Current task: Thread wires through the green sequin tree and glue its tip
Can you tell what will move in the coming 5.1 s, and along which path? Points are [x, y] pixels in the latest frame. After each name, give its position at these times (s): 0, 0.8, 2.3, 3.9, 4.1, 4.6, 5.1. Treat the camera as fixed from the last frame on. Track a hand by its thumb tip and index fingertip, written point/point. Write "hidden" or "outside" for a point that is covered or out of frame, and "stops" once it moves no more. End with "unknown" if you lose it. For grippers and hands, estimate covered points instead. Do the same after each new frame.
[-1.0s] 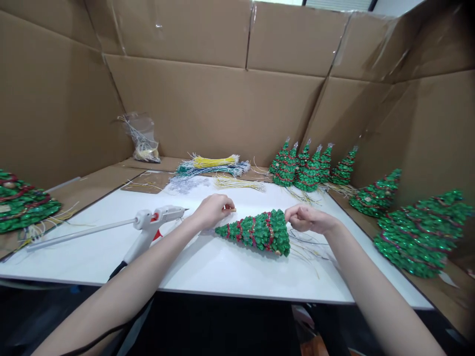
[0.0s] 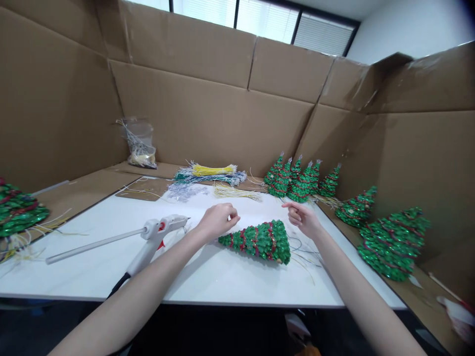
left hand: [238, 217]/[236, 224] [257, 238]/[262, 227] [245, 206]/[248, 214] [246, 209]/[248, 215] stops
right hand: [291, 203]/[283, 207] [293, 203]/[286, 209] [261, 197]/[261, 199] [288, 175]/[288, 178] [273, 183]/[274, 187] [261, 199]/[262, 197] [261, 197]/[261, 198]

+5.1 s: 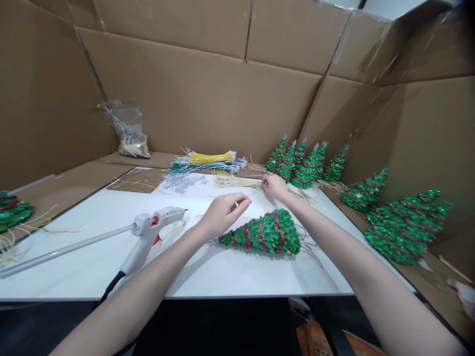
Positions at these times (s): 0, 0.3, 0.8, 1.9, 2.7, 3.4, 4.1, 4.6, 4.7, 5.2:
left hand: [250, 202]/[251, 208] [250, 202]/[251, 207] [250, 203]/[251, 208] [251, 208]/[253, 213] [255, 214]/[255, 219] stops

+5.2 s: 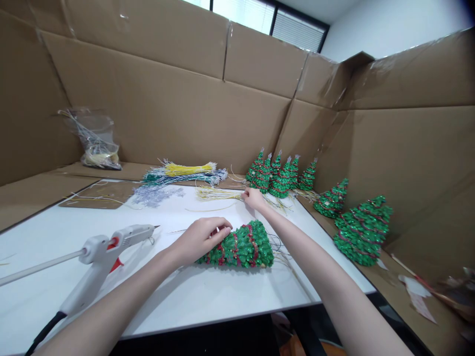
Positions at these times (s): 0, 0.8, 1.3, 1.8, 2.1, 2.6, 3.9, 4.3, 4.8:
few thin yellow and white wires: hidden hidden hidden hidden hidden hidden [256, 180] [268, 199] [273, 180]
right hand: [243, 195]/[244, 198] [245, 194]/[246, 196] [246, 189]/[249, 189] [251, 186]/[252, 186] [254, 190]/[253, 194] [253, 187]/[251, 192] [265, 168]/[266, 175] [282, 201]/[282, 200] [292, 169]/[291, 173]

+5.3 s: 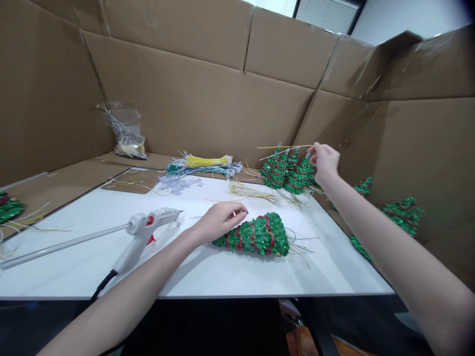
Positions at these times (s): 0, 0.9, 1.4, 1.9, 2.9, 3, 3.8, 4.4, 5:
bundle of pale yellow and white wires: [251, 191] [251, 191] [247, 188] [247, 168] [249, 156] [245, 156] [210, 155] [211, 149] [215, 155]
few thin yellow and white wires: [286, 149] hidden hidden hidden [229, 200] stops
left hand: [246, 215]/[248, 219] [245, 216]/[248, 220] [246, 216]/[248, 222] [244, 193]/[249, 187] unknown
right hand: [312, 146]/[308, 152] [257, 199]/[257, 190] [262, 193]/[263, 190] [264, 173]/[265, 171] [251, 161]/[253, 161] [248, 164]/[251, 164] [270, 170]/[270, 173] [242, 191]/[246, 191] [256, 179]/[260, 182]

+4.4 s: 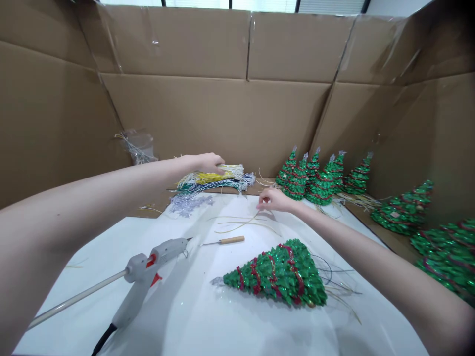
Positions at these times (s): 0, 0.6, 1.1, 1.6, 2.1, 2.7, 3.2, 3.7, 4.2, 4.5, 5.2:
bundle of pale yellow and white wires: [217, 168] [221, 175] [197, 167] [215, 169] [216, 175] [218, 176] [225, 185] [222, 185] [207, 176] [224, 183] [220, 181]
left hand: [226, 175]/[224, 167] [227, 182]/[227, 176] [205, 173]/[205, 164] [222, 175]/[222, 167] [222, 181]/[223, 173] [222, 182]/[223, 175] [236, 193]/[235, 189] [228, 193]/[230, 185] [214, 184]/[216, 176] [232, 190]/[232, 185] [228, 188]/[229, 184]
right hand: [257, 207]/[262, 206] [273, 191]/[277, 195] [292, 195]/[298, 199] [263, 211]/[266, 204] [277, 188]/[285, 198] [262, 196]/[265, 198] [252, 186]/[252, 188] [268, 186]/[270, 190] [286, 202]/[287, 203] [258, 191]/[260, 188] [278, 184]/[281, 189]

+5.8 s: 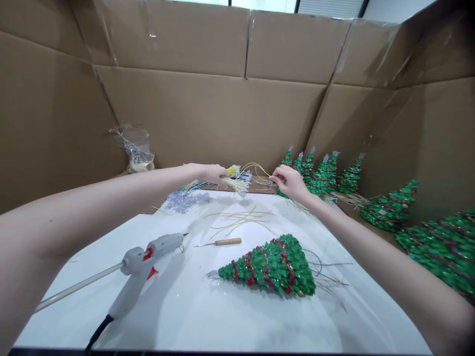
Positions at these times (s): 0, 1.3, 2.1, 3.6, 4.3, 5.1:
bundle of pale yellow and white wires: [220, 181] [223, 181] [217, 176] [231, 208] stops
few thin yellow and white wires: [239, 218] [239, 218] [239, 218] [291, 153] [300, 176] [330, 212]
left hand: [225, 189]/[227, 183] [229, 190]/[229, 186] [220, 183]/[221, 178] [285, 173]/[279, 179] [278, 223]/[273, 227] [273, 224]/[270, 226]
right hand: [273, 177]/[276, 182] [258, 187]/[261, 192] [270, 216]/[270, 212] [290, 176]/[288, 181] [290, 199]/[287, 201] [276, 213]/[279, 226]

